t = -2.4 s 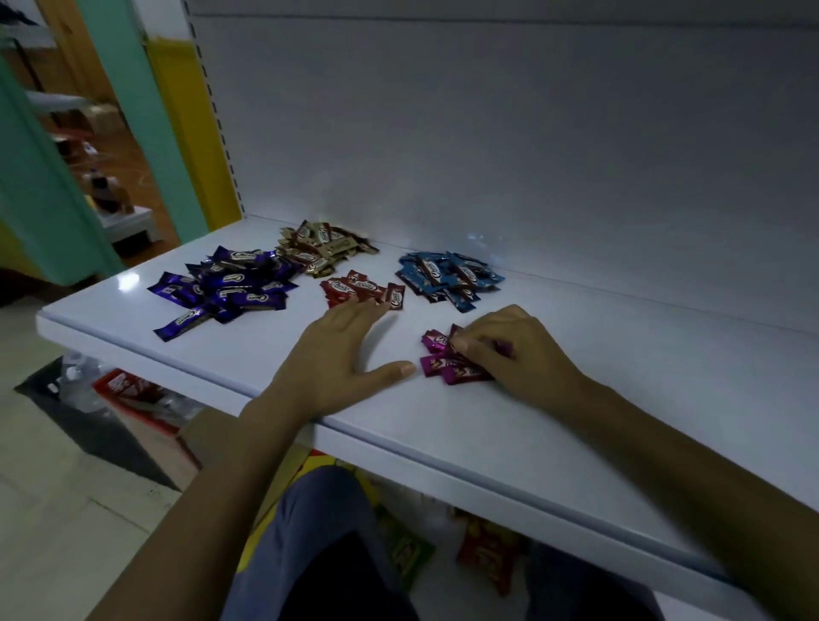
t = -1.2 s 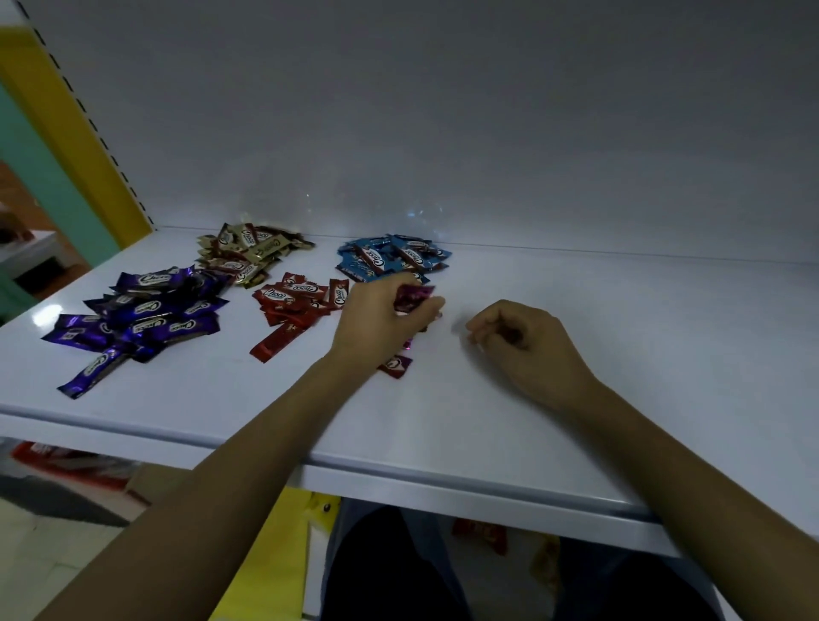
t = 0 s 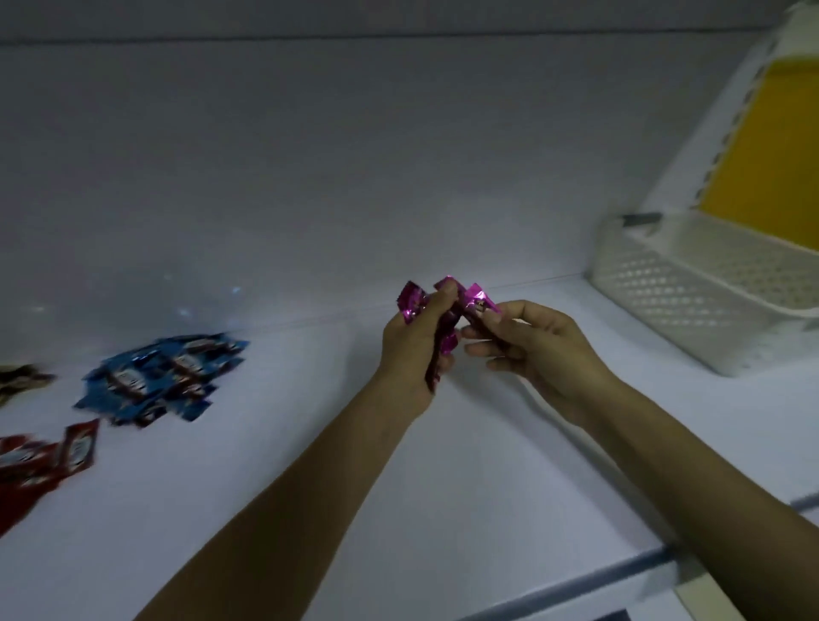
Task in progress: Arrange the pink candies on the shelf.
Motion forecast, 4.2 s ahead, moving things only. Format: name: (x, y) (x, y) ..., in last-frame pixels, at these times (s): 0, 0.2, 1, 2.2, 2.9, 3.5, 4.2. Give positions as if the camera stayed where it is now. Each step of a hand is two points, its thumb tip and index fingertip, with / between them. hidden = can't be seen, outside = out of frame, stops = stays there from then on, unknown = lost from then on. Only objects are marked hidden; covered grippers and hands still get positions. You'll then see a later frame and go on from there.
bunch of pink candies: (433, 320) (459, 320) (427, 331) (431, 317) (446, 325) (453, 326) (467, 323)
pink candy bar: (479, 302) (531, 308) (523, 337) (534, 284) stops
pink candy bar: hidden hidden hidden (471, 291) (544, 297) (525, 292) hidden
left hand: (455, 289)/(457, 303) (473, 298)/(473, 311) (432, 289)/(444, 302) (436, 282)/(449, 297) (463, 290)/(469, 304) (478, 293)/(477, 316) (495, 308)/(486, 313)
right hand: (483, 318)/(479, 320) (534, 310)/(528, 307) (537, 326)/(534, 312) (474, 291)/(464, 303) (557, 292)/(544, 288) (538, 300)/(527, 290) (510, 271)/(496, 291)

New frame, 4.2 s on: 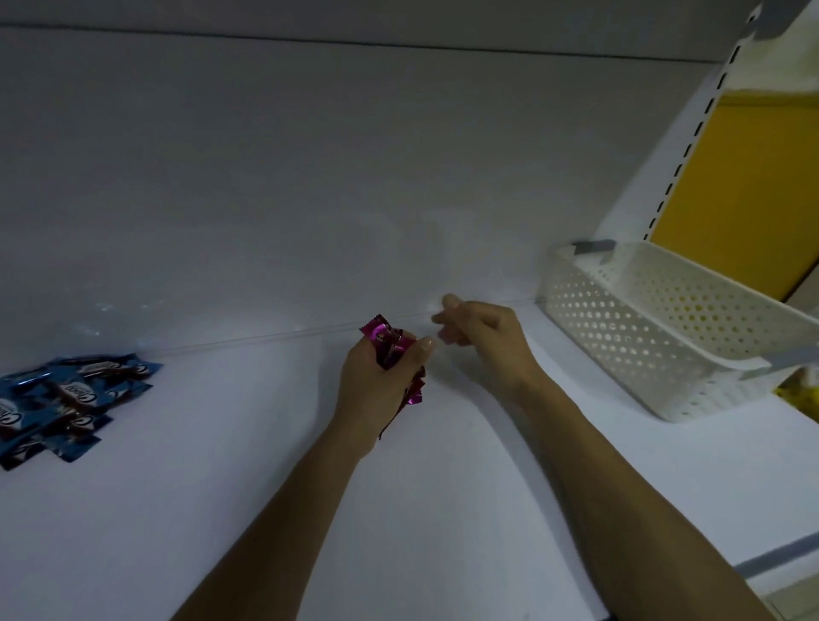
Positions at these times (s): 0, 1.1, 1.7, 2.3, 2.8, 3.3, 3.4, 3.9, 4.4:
bunch of pink candies: (398, 355) (394, 365) (390, 364) (398, 363) (394, 366) (383, 359) (366, 354) (355, 354) (395, 344)
pink candy bar: hidden (425, 320) (457, 308) (473, 323) stops
left hand: (428, 340)/(419, 345) (415, 346)/(415, 354) (410, 340)/(407, 342) (422, 344)/(415, 348) (417, 343)/(414, 346) (397, 331)/(396, 336) (377, 324)/(379, 328) (349, 326)/(367, 324) (396, 316)/(410, 320)
right hand: (445, 301)/(433, 320) (426, 318)/(421, 321) (464, 320)/(466, 303) (489, 319)/(474, 312) (488, 316)/(492, 312) (486, 316)/(488, 306) (485, 317)/(487, 307) (367, 363)/(382, 362) (419, 332)/(422, 335)

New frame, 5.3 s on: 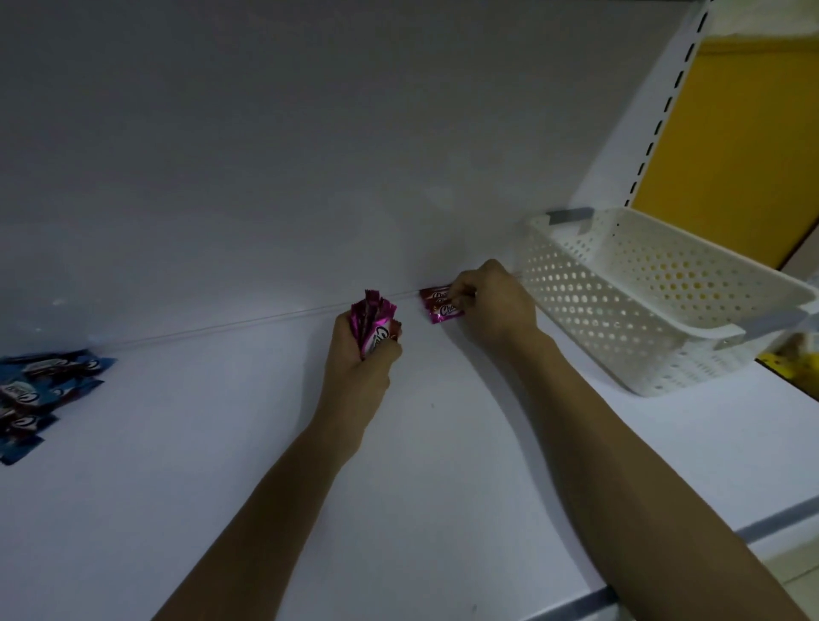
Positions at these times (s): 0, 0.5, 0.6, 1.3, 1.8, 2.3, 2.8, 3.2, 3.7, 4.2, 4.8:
bunch of pink candies: (374, 323) (367, 325) (365, 323) (366, 322) (368, 322) (350, 316) (350, 313) (367, 321) (368, 328) (352, 327) (355, 317)
pink candy bar: hidden (387, 317) (390, 316) (465, 307) (455, 319) hidden hidden hidden (459, 321) stops
pink candy bar: hidden hidden hidden hidden hidden (384, 316) (404, 311) (407, 325) (467, 331) hidden hidden
pink candy bar: hidden hidden hidden hidden hidden hidden hidden hidden (403, 322) (390, 319) (418, 288)
left hand: (397, 342)/(388, 313) (401, 337)/(392, 314) (398, 333)/(389, 308) (379, 325)/(380, 308) (382, 327)/(382, 310) (364, 315)/(364, 297) (369, 320)/(371, 304) (388, 331)/(385, 315) (394, 329)/(386, 325) (386, 331)/(380, 311) (366, 328)/(380, 316)
right hand: (464, 293)/(453, 296) (371, 334)/(392, 339) (378, 322)/(400, 333) (469, 301)/(465, 298) (469, 292)/(462, 290) (399, 316)/(399, 311) (417, 301)/(415, 285) (414, 325)/(407, 320) (467, 325)/(465, 319) (394, 314)/(394, 319) (414, 294)/(413, 287)

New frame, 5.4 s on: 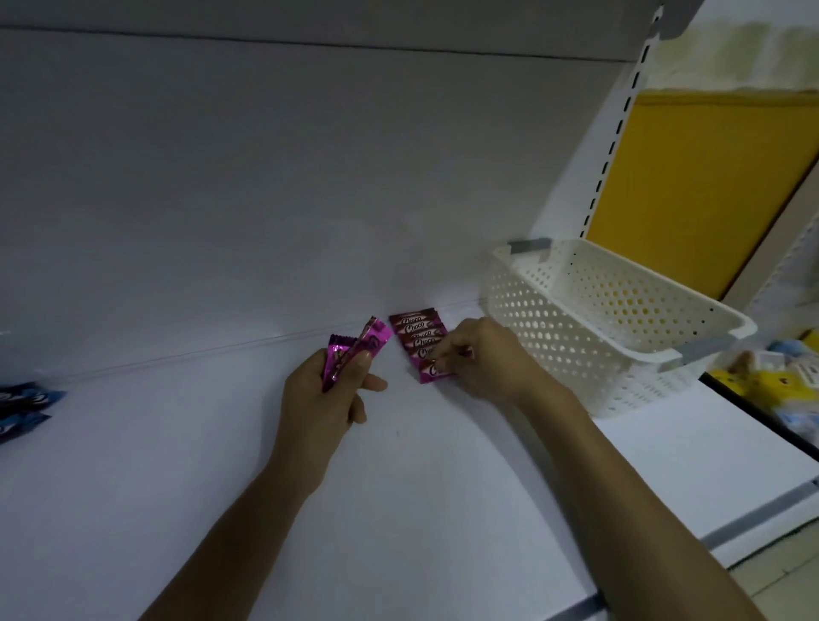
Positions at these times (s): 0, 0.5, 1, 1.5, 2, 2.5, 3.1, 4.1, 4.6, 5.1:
bunch of pink candies: (348, 355) (349, 352) (332, 360) (325, 360) hidden hidden hidden hidden hidden hidden
pink candy bar: (366, 343) (372, 338) (374, 348) (387, 354) (446, 335) (439, 373) hidden hidden hidden hidden
pink candy bar: hidden hidden hidden hidden (334, 351) (343, 354) (400, 330) (454, 387) (446, 376) (457, 371)
left hand: (361, 354)/(369, 353) (354, 356)/(367, 339) (358, 357)/(363, 350) (358, 367)/(358, 358) (334, 353)/(348, 354) (346, 358)/(355, 353) (371, 367)/(374, 369) (367, 368)/(375, 366) (367, 371)/(374, 368) (295, 386)/(258, 329)
right hand: (437, 360)/(425, 357) (430, 336)/(424, 333) (402, 344)/(391, 343) (393, 366)/(390, 356) (449, 333)/(441, 328) (441, 355)/(427, 349) (421, 320)/(410, 328) (457, 385)/(453, 375) (456, 368)/(451, 356) (326, 392)/(315, 334)

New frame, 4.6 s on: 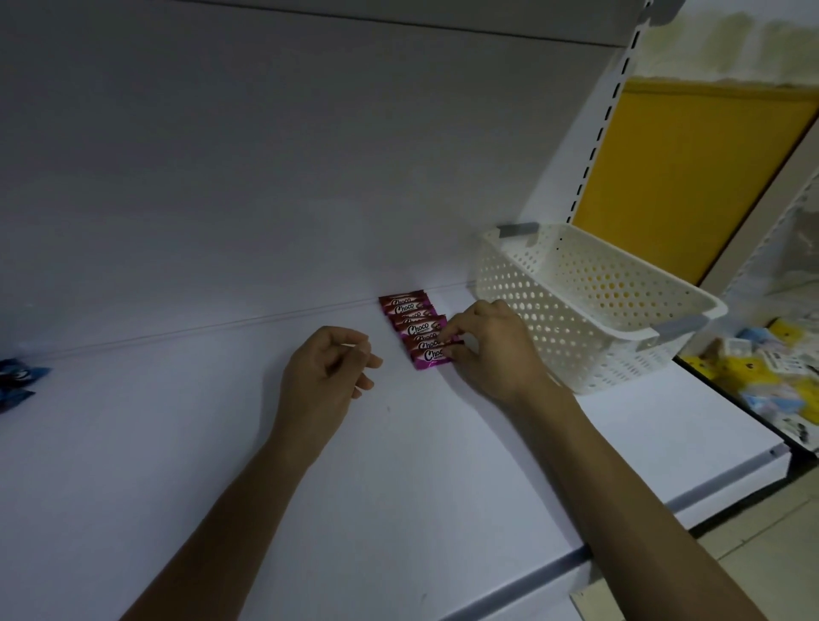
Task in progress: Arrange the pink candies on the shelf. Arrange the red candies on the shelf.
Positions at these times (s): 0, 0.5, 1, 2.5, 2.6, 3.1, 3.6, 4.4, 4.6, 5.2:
red candy bar: hidden hidden hidden hidden hidden outside outside (10, 409) outside hidden
left hand: (359, 348)/(366, 345) (287, 363)/(250, 306) outside outside outside outside outside outside outside outside
right hand: (445, 347)/(440, 336) (319, 368)/(308, 311) outside outside outside outside outside (34, 410)/outside outside outside

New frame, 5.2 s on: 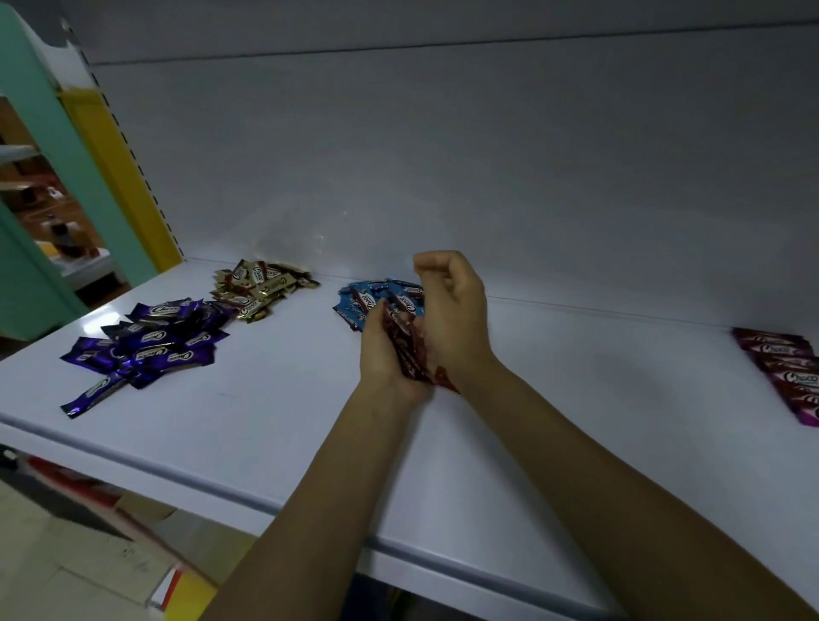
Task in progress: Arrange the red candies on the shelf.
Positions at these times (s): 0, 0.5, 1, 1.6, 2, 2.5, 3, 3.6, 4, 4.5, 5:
bunch of red candies: (407, 343) (455, 343) (575, 340) (576, 325) (575, 325) (571, 339) (534, 346) (545, 348) (547, 347) (552, 341) (560, 349)
red candy bar: (444, 380) (547, 369) (673, 355) (662, 385) (674, 373) (667, 323) (691, 309) (691, 309) (691, 309) (691, 309) hidden
red candy bar: hidden hidden hidden hidden hidden hidden (533, 326) (591, 323) (655, 337) (641, 330) hidden
red candy bar: hidden hidden hidden hidden hidden hidden hidden hidden (570, 308) (580, 309) (612, 341)
left hand: (391, 297)/(429, 295) (446, 287)/(471, 303) (603, 308)/(607, 315) (608, 317)/(612, 317) (605, 317)/(608, 319) (594, 312)/(601, 314) (524, 300)/(551, 306) (564, 313)/(576, 313) (570, 320)/(571, 307) (578, 321)/(583, 307) (600, 338)/(598, 318)
right hand: (426, 270)/(413, 260) (481, 369)/(485, 365) (666, 363)/(671, 354) (654, 375)/(646, 371) (675, 365)/(665, 355) (633, 336)/(638, 321) (546, 337)/(575, 325) (600, 325)/(597, 313) (684, 331)/(667, 329) (672, 309)/(664, 309) (623, 341)/(627, 327)

